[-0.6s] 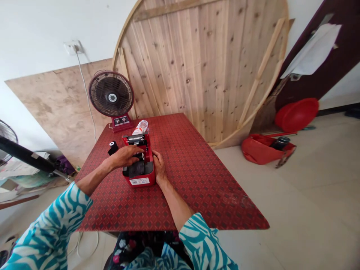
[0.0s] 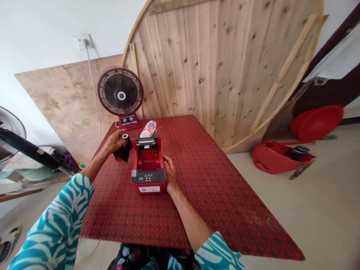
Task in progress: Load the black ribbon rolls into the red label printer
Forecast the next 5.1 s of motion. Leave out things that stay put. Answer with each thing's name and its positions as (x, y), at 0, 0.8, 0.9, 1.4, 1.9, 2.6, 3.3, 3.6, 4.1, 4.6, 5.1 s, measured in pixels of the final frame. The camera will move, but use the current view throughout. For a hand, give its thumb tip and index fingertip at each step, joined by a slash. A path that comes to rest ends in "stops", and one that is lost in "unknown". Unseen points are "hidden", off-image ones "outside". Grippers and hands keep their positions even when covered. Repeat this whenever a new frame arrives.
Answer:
black ribbon roll: (119, 148) (119, 148) (120, 149) (112, 150) (149, 160) (150, 165) (150, 164) (150, 165) stops
left hand: (127, 142)/(127, 134) (119, 144)/(118, 138) (120, 148)/(119, 142) (114, 149)/(114, 147) (149, 165)/(152, 161) (148, 167)/(150, 164) (150, 165)/(150, 168) (150, 174)/(150, 176) (149, 186)/(153, 183) (146, 188)/(153, 184) (131, 170)/(131, 160)
right hand: (165, 162)/(161, 156) (164, 162)/(162, 156) (164, 161)/(161, 156) (164, 161)/(161, 156) (164, 160)/(160, 155) (164, 161)/(160, 154) (164, 161)/(160, 155) (164, 161)/(160, 155) (164, 161)/(161, 155) (162, 137)/(155, 140) (162, 161)/(158, 158)

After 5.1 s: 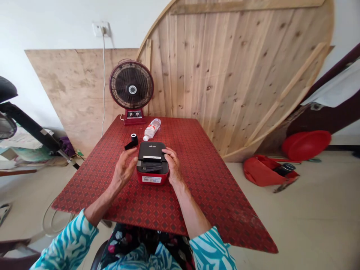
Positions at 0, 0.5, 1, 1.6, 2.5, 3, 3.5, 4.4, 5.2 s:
black ribbon roll: (153, 158) (153, 158) (153, 158) (153, 158) (153, 158) (153, 158) (153, 157) (111, 135) (126, 142)
left hand: (137, 159)/(138, 150) (142, 154)/(140, 145) (140, 160)/(141, 147) (140, 165)/(141, 147) (144, 157)/(151, 152) (154, 161)/(156, 162) (153, 158)/(160, 153) (114, 134)/(114, 129) (132, 136)/(133, 136)

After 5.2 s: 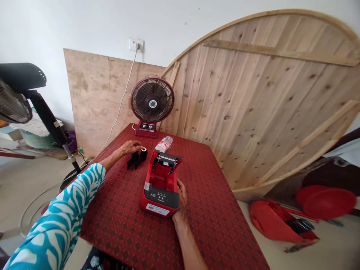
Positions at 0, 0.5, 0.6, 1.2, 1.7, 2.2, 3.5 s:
red label printer: (161, 187) (160, 186) (160, 186) (156, 182) (155, 182) (158, 181) (158, 185)
black ribbon roll: (143, 154) (142, 149) (141, 147) (161, 173) (161, 173) (160, 182) (160, 182)
left hand: (142, 148)/(142, 148) (142, 148)/(143, 145) (141, 147)/(142, 143) (161, 179)/(163, 172) (163, 179)/(163, 177) (163, 187)/(163, 186) (151, 202)/(159, 197)
right hand: (176, 184)/(175, 179) (176, 185)/(174, 178) (176, 184)/(174, 178) (174, 183)/(172, 175) (174, 182)/(171, 173) (176, 183)/(173, 174) (182, 164)/(172, 163)

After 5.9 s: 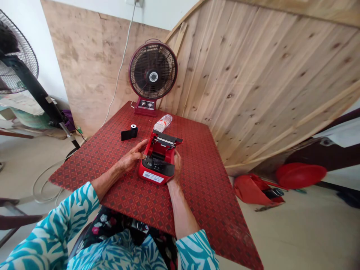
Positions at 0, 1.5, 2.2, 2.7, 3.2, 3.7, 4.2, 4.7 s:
black ribbon roll: (158, 157) (161, 147) (149, 130) stops
black ribbon roll: (134, 130) (134, 130) (134, 130) (134, 130) (132, 130) (161, 149) (155, 152) (160, 157)
left hand: (144, 158)/(150, 140) (156, 150)/(167, 141) (148, 129)/(150, 126) (134, 122)/(136, 117) (134, 130)/(135, 126) (160, 155)/(164, 149) (158, 156)/(160, 156) (157, 163)/(159, 160)

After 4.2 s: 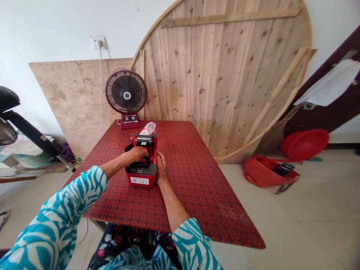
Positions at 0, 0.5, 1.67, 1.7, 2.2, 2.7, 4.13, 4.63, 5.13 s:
left hand: (145, 162)/(148, 162) (140, 167)/(143, 164) (138, 178)/(143, 176) (138, 178)/(143, 176) (132, 156)/(132, 149) (134, 158)/(134, 149) (130, 165)/(133, 152) (131, 163)/(135, 148) (145, 155)/(150, 156)

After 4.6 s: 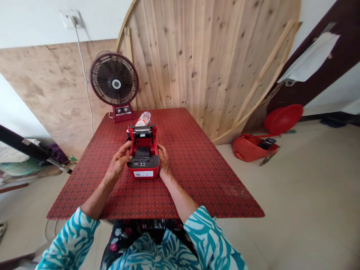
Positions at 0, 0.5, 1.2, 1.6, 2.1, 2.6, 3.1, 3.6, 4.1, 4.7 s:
black ribbon roll: (129, 134) (129, 134) (129, 134) (129, 134) (129, 134) (129, 134) (122, 133) (113, 131) (145, 146) (146, 151)
black ribbon roll: (143, 151) (145, 151) (147, 151) (147, 150) (111, 137) (116, 135) (120, 136) stops
left hand: (132, 159)/(134, 142) (145, 148)/(150, 149) (145, 155)/(149, 153) (141, 152)/(145, 148) (110, 138)/(107, 136) (118, 138)/(116, 136) (129, 135)/(130, 132) (115, 130)/(112, 126) (147, 150)/(148, 145) (146, 149)/(147, 147)

